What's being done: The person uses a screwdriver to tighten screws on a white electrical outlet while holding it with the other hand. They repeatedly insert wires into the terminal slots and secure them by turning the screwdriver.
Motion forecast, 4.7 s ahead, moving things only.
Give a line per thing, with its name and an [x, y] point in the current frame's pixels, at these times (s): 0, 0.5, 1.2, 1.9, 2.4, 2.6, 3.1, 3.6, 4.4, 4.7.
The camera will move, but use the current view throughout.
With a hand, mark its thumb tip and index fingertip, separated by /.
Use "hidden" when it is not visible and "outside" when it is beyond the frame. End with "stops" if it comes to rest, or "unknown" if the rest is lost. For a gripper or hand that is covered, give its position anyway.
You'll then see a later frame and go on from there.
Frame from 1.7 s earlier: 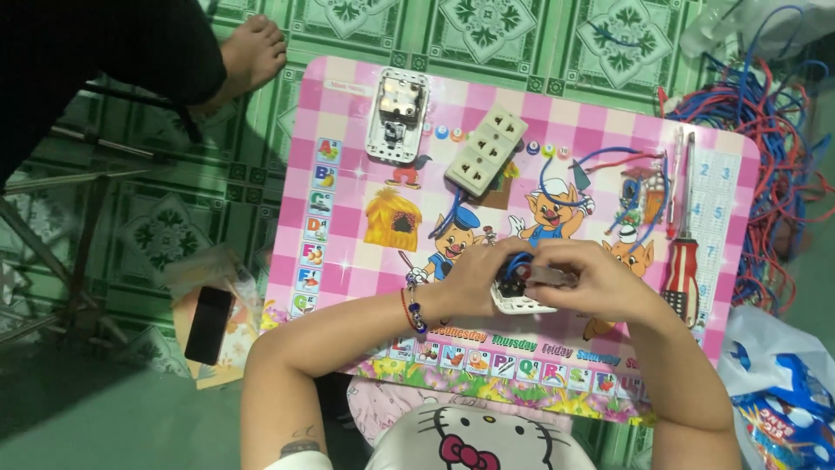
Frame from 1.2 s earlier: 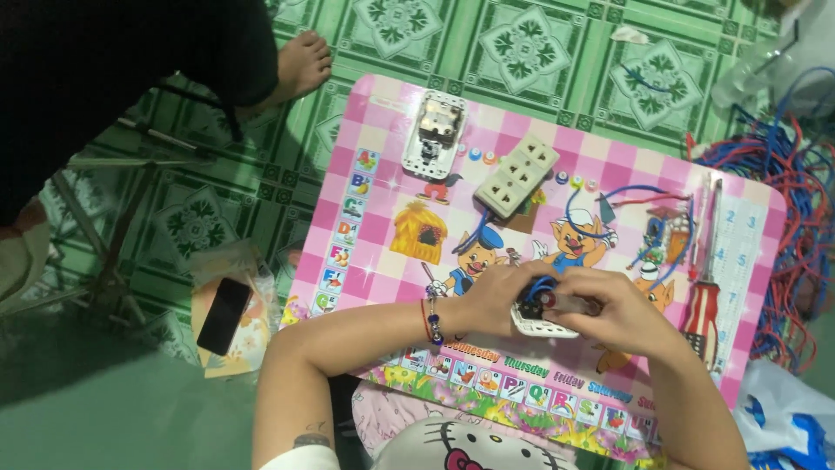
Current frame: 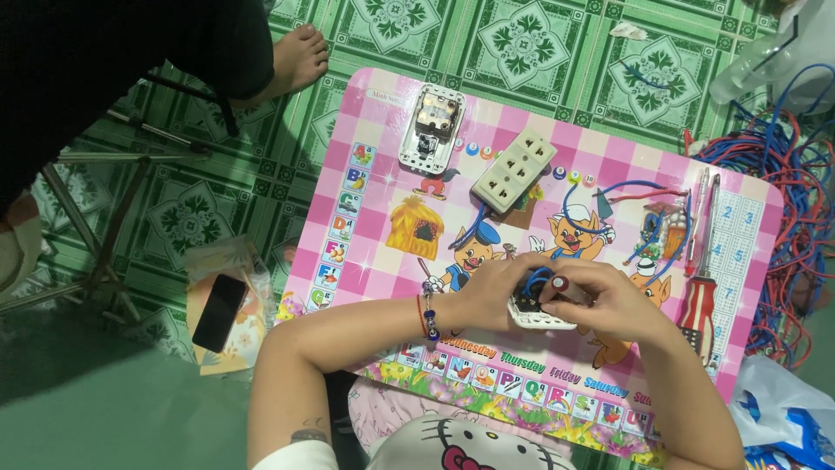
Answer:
clear-handled screwdriver with red cap: [568, 290] [569, 296] [572, 298] [583, 289] [644, 299] [736, 388] [638, 328] [643, 345] [631, 344] [631, 343]
right hand: [551, 305]/[544, 303] [551, 307]/[548, 308] [554, 310]/[546, 310] [551, 306]/[543, 303] [603, 310]/[594, 287] outside/[752, 318] [589, 335]/[596, 313] [598, 350]/[612, 339] [591, 345]/[599, 332] [587, 345]/[598, 334]

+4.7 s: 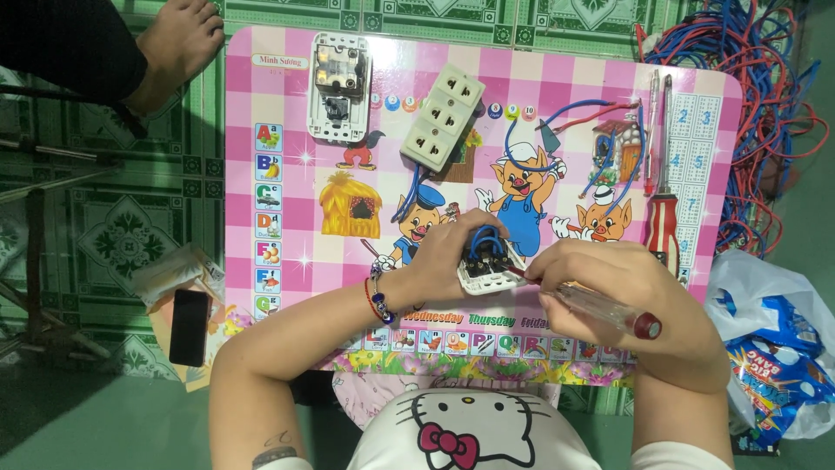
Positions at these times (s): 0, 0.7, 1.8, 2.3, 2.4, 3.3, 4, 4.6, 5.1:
clear-handled screwdriver with red cap: [590, 302] [581, 310] [572, 306] [553, 298] [550, 294] [536, 294] [526, 301] [531, 296] [508, 285]
right hand: [545, 309]/[553, 299] [544, 314]/[551, 301] [533, 309]/[543, 297] [518, 285]/[529, 271] [513, 291]/[522, 273] [505, 284]/[555, 309] [526, 303]/[528, 338] [515, 292]/[534, 326] [496, 291]/[503, 300]

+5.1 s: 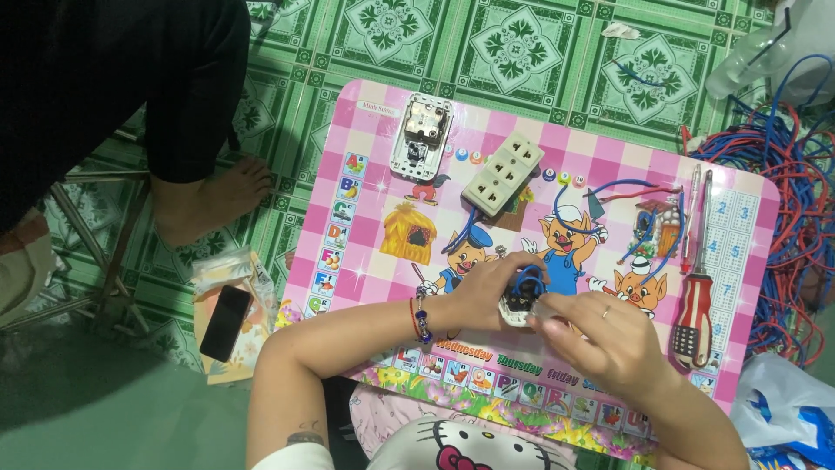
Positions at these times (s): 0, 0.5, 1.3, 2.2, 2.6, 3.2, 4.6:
clear-handled screwdriver with red cap: [551, 317] [627, 325] [591, 331] [592, 325] [582, 332] [573, 338] [572, 324]
right hand: [537, 326]/[547, 324] [617, 343]/[698, 343] [577, 353]/[596, 352] [579, 330]/[608, 337] [581, 353]/[578, 322] [576, 370]/[561, 324] [590, 351]/[566, 303]

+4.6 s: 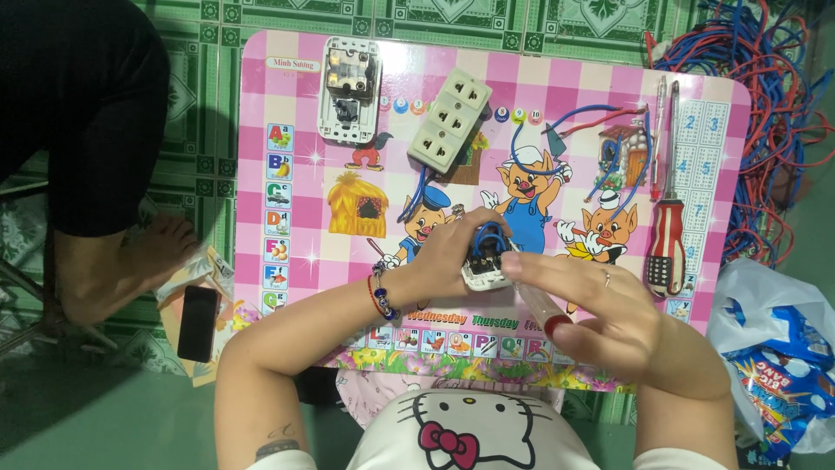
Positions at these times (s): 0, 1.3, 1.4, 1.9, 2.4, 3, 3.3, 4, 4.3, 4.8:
clear-handled screwdriver with red cap: [534, 298] [539, 306] [538, 309] [543, 301] [533, 309] [531, 297] [542, 300] [543, 287] [541, 297] [559, 282]
right hand: [554, 326]/[525, 274] [545, 339]/[523, 285] [542, 342]/[526, 284] [543, 329]/[539, 282] [536, 353]/[530, 297] [518, 316]/[541, 323] [569, 337]/[543, 291] [542, 309]/[565, 314] [559, 330]/[538, 284] [554, 303]/[601, 301]

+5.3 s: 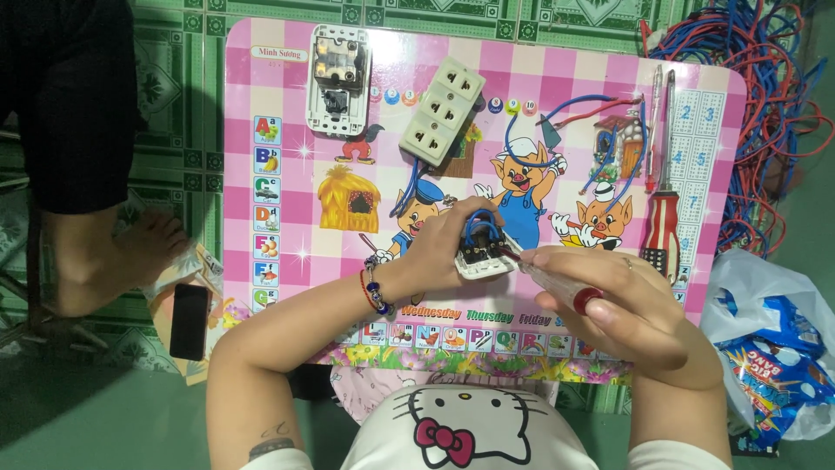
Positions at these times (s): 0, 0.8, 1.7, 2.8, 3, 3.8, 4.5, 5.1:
white electrical outlet with blue wire loops: [487, 251] [486, 251] [487, 253] [484, 255] [483, 252] [484, 255] [455, 232] [457, 234]
clear-handled screwdriver with red cap: [551, 281] [554, 275] [565, 279] [528, 303] [675, 277] [548, 232] [519, 247] [520, 242]
short blue wire: [480, 214] [480, 213] [479, 217] [480, 217] [475, 217] [471, 224] [413, 177] [431, 204]
left hand: [499, 267]/[493, 207] [498, 268]/[492, 206] [496, 268]/[492, 210] [500, 273]/[492, 209] [500, 273]/[489, 211] [497, 287]/[481, 230] [439, 173]/[430, 157] [419, 206]/[421, 194]
right hand: [544, 301]/[601, 313] [550, 288]/[602, 302] [553, 285]/[605, 303] [539, 317]/[528, 292] [793, 301]/[652, 266] [517, 252]/[518, 231] [487, 253]/[495, 245] [494, 257]/[512, 242]

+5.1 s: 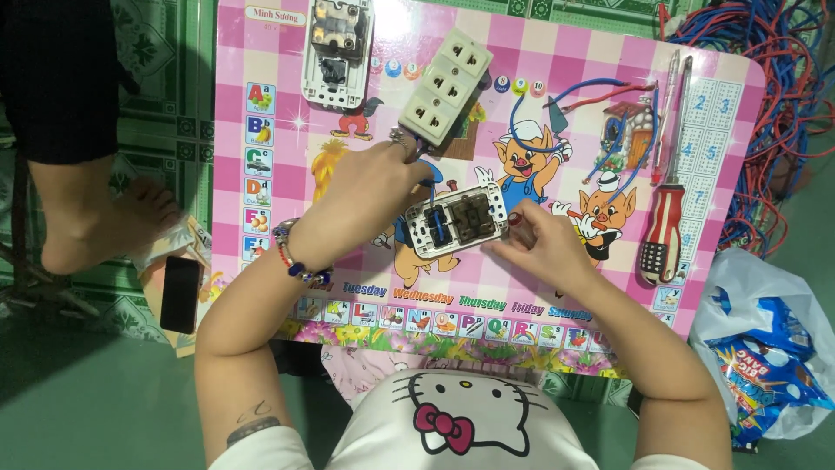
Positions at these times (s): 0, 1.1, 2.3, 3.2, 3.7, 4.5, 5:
white electrical outlet with blue wire loops: [457, 219] [446, 218] [472, 252] [493, 266] [494, 273] stops
clear-handled screwdriver with red cap: [522, 231] [553, 245] hidden hidden hidden hidden hidden
short blue wire: [432, 187] [437, 180] hidden [483, 241] [493, 259] [498, 260] hidden
left hand: [419, 189]/[422, 177] [423, 181]/[439, 171] [439, 207]/[462, 193] [467, 243]/[478, 228] [480, 258]/[488, 252] [487, 264]/[491, 257] [490, 253]/[499, 252]
right hand: [494, 245]/[513, 230] [423, 266]/[445, 205] [473, 267]/[480, 235] [491, 277]/[496, 245] [490, 282]/[498, 249] [484, 278]/[496, 249] [481, 272]/[495, 245]

